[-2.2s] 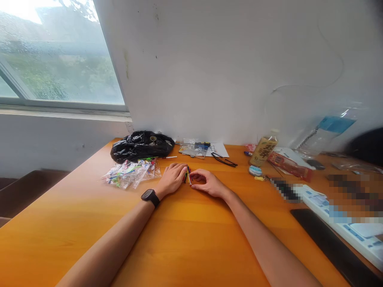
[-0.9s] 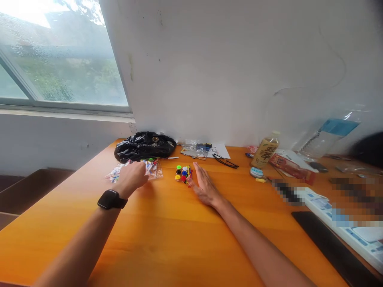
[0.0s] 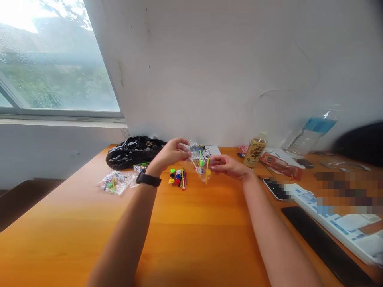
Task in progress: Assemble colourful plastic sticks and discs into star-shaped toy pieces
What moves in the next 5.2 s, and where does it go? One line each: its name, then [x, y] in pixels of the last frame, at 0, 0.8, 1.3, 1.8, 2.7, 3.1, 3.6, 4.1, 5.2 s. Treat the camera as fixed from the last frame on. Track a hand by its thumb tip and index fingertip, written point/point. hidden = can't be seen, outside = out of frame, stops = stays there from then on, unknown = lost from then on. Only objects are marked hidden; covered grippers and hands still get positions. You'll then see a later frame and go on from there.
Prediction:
clear plastic toy bag: [200, 162] [209, 175] [210, 165] [213, 150] [197, 157] [188, 151] stops
black plastic stick: hidden hidden hidden hidden [192, 182] [192, 182] [192, 182] hidden [199, 158]
black plastic disc: hidden hidden hidden [193, 179] [193, 179] [193, 179] [193, 179] hidden [196, 154]
yellow plastic stick: hidden hidden hidden [198, 176] [198, 176] [198, 176] [198, 176] [211, 181] [215, 182]
yellow plastic disc: hidden hidden hidden [199, 177] [199, 177] [199, 177] [199, 177] [210, 182] [217, 184]
left hand: [193, 155]/[191, 147] [198, 174]/[198, 167] [210, 173]/[209, 173] [206, 155]/[206, 160] [186, 152]/[185, 156] [174, 142]/[171, 141] [196, 176]/[196, 173] [201, 185]/[206, 179] [199, 159]/[199, 154]
right hand: [212, 169]/[207, 164] [219, 166]/[217, 164] [213, 153]/[209, 151] [223, 135]/[227, 131] [214, 156]/[213, 157] [201, 158]/[195, 158] [199, 181]/[199, 169] [222, 188]/[220, 183] [195, 154]/[198, 155]

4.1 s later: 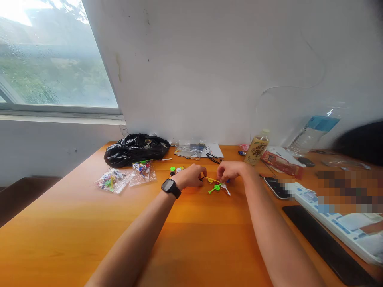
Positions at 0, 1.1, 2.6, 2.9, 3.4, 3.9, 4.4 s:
black plastic stick: hidden [200, 156] [205, 171] stops
black plastic disc: hidden [197, 152] hidden [191, 170] stops
yellow plastic stick: [212, 180] [216, 181] [214, 179] [211, 165] [202, 152] [212, 170] [207, 173]
yellow plastic disc: [211, 180] [218, 183] [218, 183] [213, 174] [201, 156] [194, 170] hidden
left hand: [201, 184]/[207, 178] [200, 157]/[200, 152] unknown
right hand: [222, 186]/[221, 182] [196, 152]/[199, 153] [221, 185]/[222, 181] [215, 173]/[216, 171] [201, 158]/[203, 157] [208, 171]/[210, 170] [221, 194]/[221, 186]

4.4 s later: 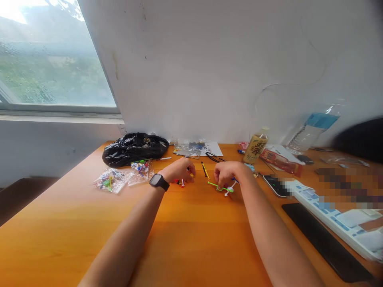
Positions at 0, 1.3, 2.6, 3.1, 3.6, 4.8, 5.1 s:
green plastic stick: [217, 187] [205, 152] [208, 171] stops
green plastic disc: [220, 187] [204, 156] [191, 179] stops
red plastic stick: [229, 193] [229, 193] [225, 185] [214, 171] [205, 149] [211, 159] [215, 174]
red plastic disc: [226, 186] [226, 186] [225, 183] [214, 167] [205, 149] [197, 161] [199, 169]
left hand: [192, 182]/[195, 177] [206, 159]/[205, 154] [192, 184]/[195, 176] [197, 178]/[197, 171] [206, 152]/[205, 149] [204, 164]/[202, 162] [201, 174]/[201, 173]
right hand: [220, 193]/[221, 184] [206, 158]/[207, 155] [227, 188]/[226, 184] [216, 168]/[214, 166] [202, 151]/[203, 149] [208, 160]/[206, 160] [222, 171]/[218, 168]

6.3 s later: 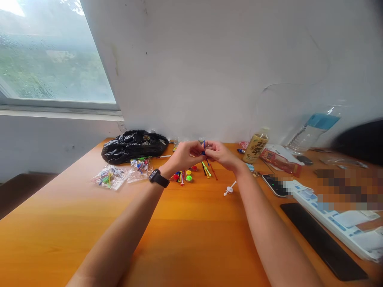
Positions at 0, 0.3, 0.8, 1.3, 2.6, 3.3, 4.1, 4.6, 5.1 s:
black plastic stick: [203, 169] [203, 169] [203, 169] [203, 169] [203, 169] [203, 169] [204, 169] [202, 173] [200, 177]
yellow plastic stick: [206, 171] [206, 171] [206, 171] [206, 171] [206, 171] [206, 171] [207, 172] [204, 175] [202, 178]
green plastic stick: [208, 170] [208, 170] [208, 170] [208, 170] [208, 170] [208, 170] [209, 173] [206, 175] [203, 177]
red plastic stick: [214, 172] [214, 172] [214, 172] [214, 172] [214, 172] [214, 172] [211, 175] [209, 181] [209, 184]
blue plastic stick: [205, 151] [204, 149] [212, 167] [210, 170] [210, 170] [210, 170] hidden hidden hidden
blue plastic disc: [203, 151] [201, 150] [200, 175] [195, 173] hidden [194, 173] stops
white plastic stick: [230, 188] [230, 188] [230, 188] [225, 186] [218, 161] [212, 170] [209, 173] [206, 179] [206, 179]
white plastic disc: [230, 189] [230, 189] [230, 189] [228, 186] [206, 164] [197, 179] [195, 178] stops
left hand: [206, 157]/[205, 155] [204, 161]/[201, 159] [201, 180]/[203, 179] [196, 175]/[197, 175] [207, 170]/[208, 169] [198, 182]/[200, 178] [199, 181]/[197, 177] [195, 168]/[195, 164] [190, 164]/[190, 161]
right hand: [204, 154]/[204, 152] [201, 155]/[203, 155] [215, 174]/[217, 172] [228, 193]/[226, 185] [213, 159]/[215, 161] [209, 165]/[209, 164] [203, 170]/[203, 165] [197, 166]/[196, 161] [200, 171]/[200, 167]

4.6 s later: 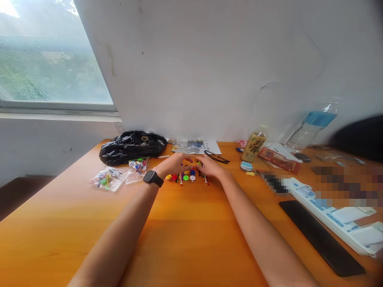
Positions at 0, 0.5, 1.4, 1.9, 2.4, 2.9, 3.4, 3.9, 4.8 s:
red plastic stick: [208, 181] [208, 183] [210, 184] [209, 185] [205, 182] [203, 178] [198, 178] stops
blue plastic stick: hidden hidden [205, 180] [203, 178] [201, 177] [199, 174] stops
white plastic stick: [205, 179] [204, 179] [203, 179] [203, 180] [202, 178] [199, 174] stops
left hand: [193, 168]/[193, 164] [188, 164]/[189, 161] [183, 162]/[182, 160] [183, 162]/[182, 161] [181, 162]/[179, 160] [177, 161]/[176, 159] [174, 161]/[174, 159] [139, 160]/[135, 156] [148, 166]/[141, 164]
right hand: [196, 166]/[195, 161] [199, 170]/[199, 167] [194, 170]/[196, 167] [196, 171]/[196, 167] [201, 177]/[198, 168] [199, 169]/[197, 164] [200, 170]/[196, 164] [202, 168]/[200, 164] [152, 271]/[158, 273]

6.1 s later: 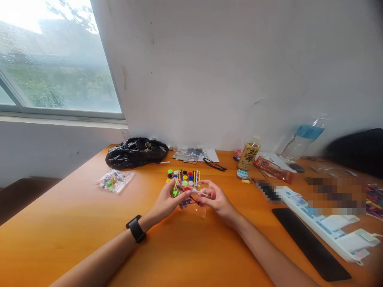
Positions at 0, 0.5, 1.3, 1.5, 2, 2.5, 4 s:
clear plastic toy bag: [190, 197] [190, 206] [216, 229] [228, 216] [228, 191] [230, 182] [231, 184]
green stick-and-disc toy: [175, 191] [173, 190] [205, 193] [213, 193] [219, 171] [224, 178] [223, 190]
blue stick-and-disc toy: [188, 201] [188, 215] [217, 244] [247, 240] stops
red stick-and-disc toy: [191, 198] [192, 217] [229, 255] [243, 236] [261, 234] stops
white stick-and-disc toy: [197, 192] [199, 209] [238, 255] [274, 257] stops
yellow stick-and-disc toy: hidden hidden hidden hidden [227, 202] [233, 208] [233, 208]
left hand: [191, 189]/[188, 186] [188, 189]/[185, 190] [205, 188]/[185, 198] [222, 185]/[204, 189] [220, 179]/[211, 180] [222, 175]/[219, 176] [222, 168]/[222, 168]
right hand: [197, 196]/[199, 185] [204, 203]/[212, 200] [213, 185]/[212, 195] [219, 179]/[216, 189] [226, 190]/[224, 188] [233, 174]/[228, 179] [240, 168]/[227, 178]

